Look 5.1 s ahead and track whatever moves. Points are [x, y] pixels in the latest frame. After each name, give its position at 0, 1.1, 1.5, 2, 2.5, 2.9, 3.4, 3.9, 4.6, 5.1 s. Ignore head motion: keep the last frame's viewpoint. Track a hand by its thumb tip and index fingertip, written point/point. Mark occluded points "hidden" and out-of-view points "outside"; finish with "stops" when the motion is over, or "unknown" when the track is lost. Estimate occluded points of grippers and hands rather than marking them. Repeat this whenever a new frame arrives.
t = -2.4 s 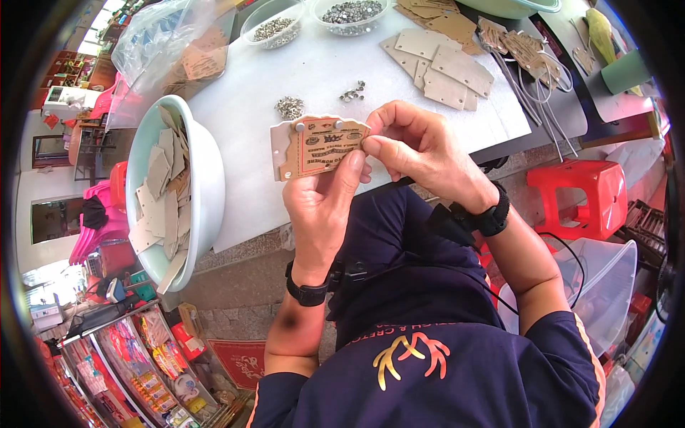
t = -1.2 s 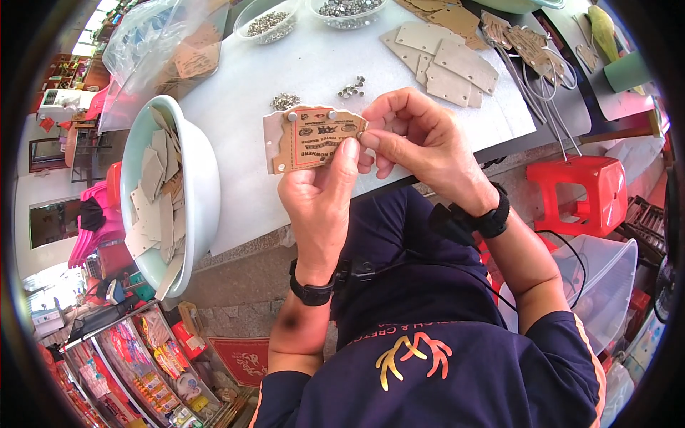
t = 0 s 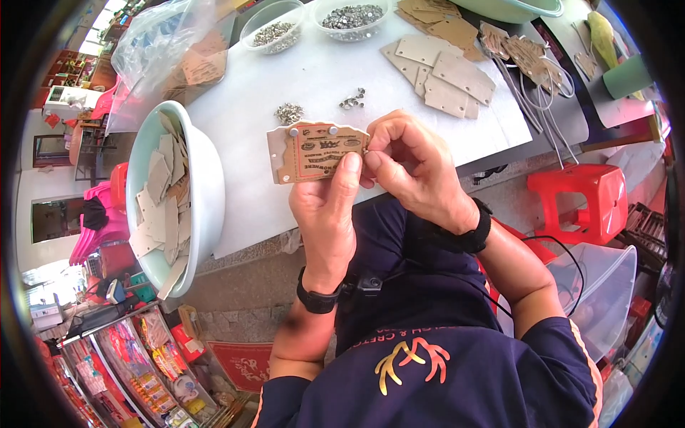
right hand: [372, 159]/[377, 151] [370, 157]/[375, 151] [371, 156]/[373, 147] [369, 153]/[373, 146] [369, 154]/[375, 148] [369, 153]/[374, 148] [368, 156]/[365, 143] [372, 158]/[371, 151] stops

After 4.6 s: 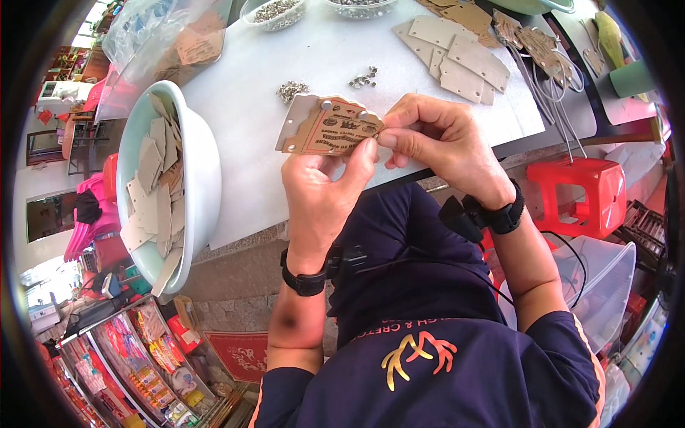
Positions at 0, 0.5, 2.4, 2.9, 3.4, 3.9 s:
printed brown tag with grey backing card: [327, 125] [328, 124] [324, 123] [321, 114] [320, 113] [314, 112]
left hand: [369, 146]/[366, 127] [369, 144]/[368, 129] [362, 128]/[360, 114] [353, 122]/[361, 118] [354, 124]/[364, 128] [345, 119]/[358, 123]
right hand: [386, 137]/[384, 137] [387, 137]/[381, 133] [376, 122]/[375, 117] [374, 130]/[376, 116] [374, 136]/[380, 126] [400, 100]/[386, 102]

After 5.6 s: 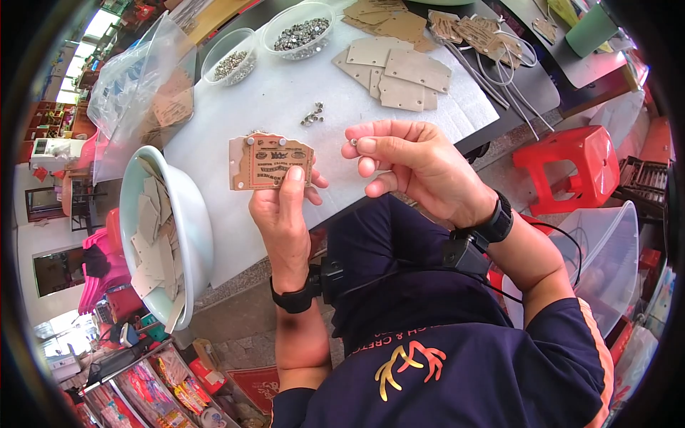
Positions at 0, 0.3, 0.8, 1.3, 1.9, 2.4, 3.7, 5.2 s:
printed brown tag with grey backing card: hidden [270, 164] [267, 168] [273, 171] [254, 179] [243, 187] [249, 179] [255, 174]
right hand: [373, 137]/[350, 138] [376, 130]/[354, 130] [494, 5]/[472, 0] [501, 18]/[497, 17] [432, 40]/[428, 39] [333, 108]/[338, 105] [313, 150]/[313, 149] [307, 162]/[311, 159]

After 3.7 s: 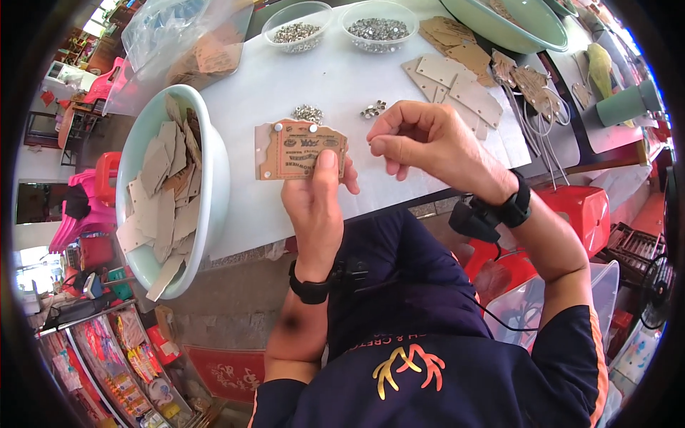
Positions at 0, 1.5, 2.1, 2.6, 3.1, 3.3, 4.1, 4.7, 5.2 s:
printed brown tag with grey backing card: [300, 151] [309, 148] [312, 148] [315, 153] [312, 125] [300, 97] [296, 108] [283, 125] [273, 133]
left hand: [323, 149]/[345, 154] [335, 150]/[354, 145] [344, 152]/[359, 154] [352, 154]/[359, 150] [346, 125]/[356, 125] [339, 93]/[352, 96] [325, 113]/[341, 112] [313, 128]/[327, 123] [305, 139]/[317, 131]
right hand: [378, 142]/[374, 141] [364, 153]/[367, 150] [365, 152]/[368, 155] [370, 147]/[366, 143] [361, 131]/[358, 132] [356, 98]/[351, 101] [390, 248]/[417, 247] [333, 286]/[338, 274] [415, 289]/[390, 283]

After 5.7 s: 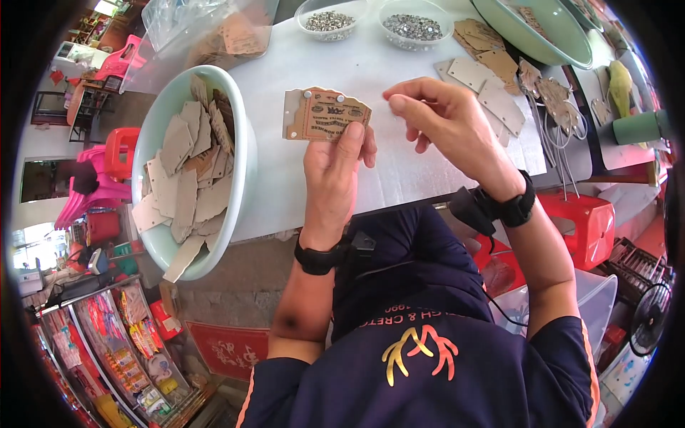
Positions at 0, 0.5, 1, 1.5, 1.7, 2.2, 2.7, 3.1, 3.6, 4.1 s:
printed brown tag with grey backing card: [324, 114] [321, 116] [323, 126] [315, 127] [316, 125] [319, 126] [323, 126] [326, 127] stops
left hand: [354, 125]/[369, 122] [348, 124]/[362, 114] [357, 134]/[357, 112] [347, 130]/[348, 116] [351, 132]/[353, 117] [354, 131]/[359, 119] [357, 130]/[358, 119] [362, 133]/[358, 119] [366, 130]/[369, 118] [364, 130]/[368, 114]
right hand: [396, 100]/[388, 103] [369, 106]/[371, 116] [373, 104]/[372, 115] [428, 98]/[429, 93] [424, 101]/[426, 94] [436, 115]/[439, 107] [437, 118]/[445, 119] [415, 125]/[420, 120] [384, 126]/[386, 128] [380, 122]/[386, 127]

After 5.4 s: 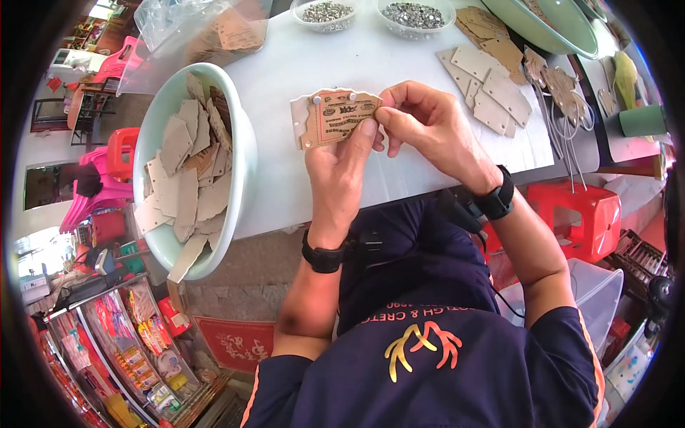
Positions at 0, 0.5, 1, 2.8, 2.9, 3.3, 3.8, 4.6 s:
printed brown tag with grey backing card: [334, 118] [324, 117] [329, 118] [346, 126] [347, 125] [349, 119] [361, 119] [370, 121]
left hand: [366, 123]/[370, 105] [357, 121]/[348, 98] [361, 123]/[359, 105] [375, 130]/[375, 111] [375, 130]/[376, 111] [379, 130]/[378, 112] [390, 134]/[388, 115] [394, 142]/[393, 122]
right hand: [380, 112]/[375, 114] [375, 118]/[382, 108] [374, 121]/[382, 113] [393, 131]/[389, 115] [394, 131]/[391, 116] [400, 132]/[395, 119] [408, 138]/[401, 122] [413, 147]/[415, 139]

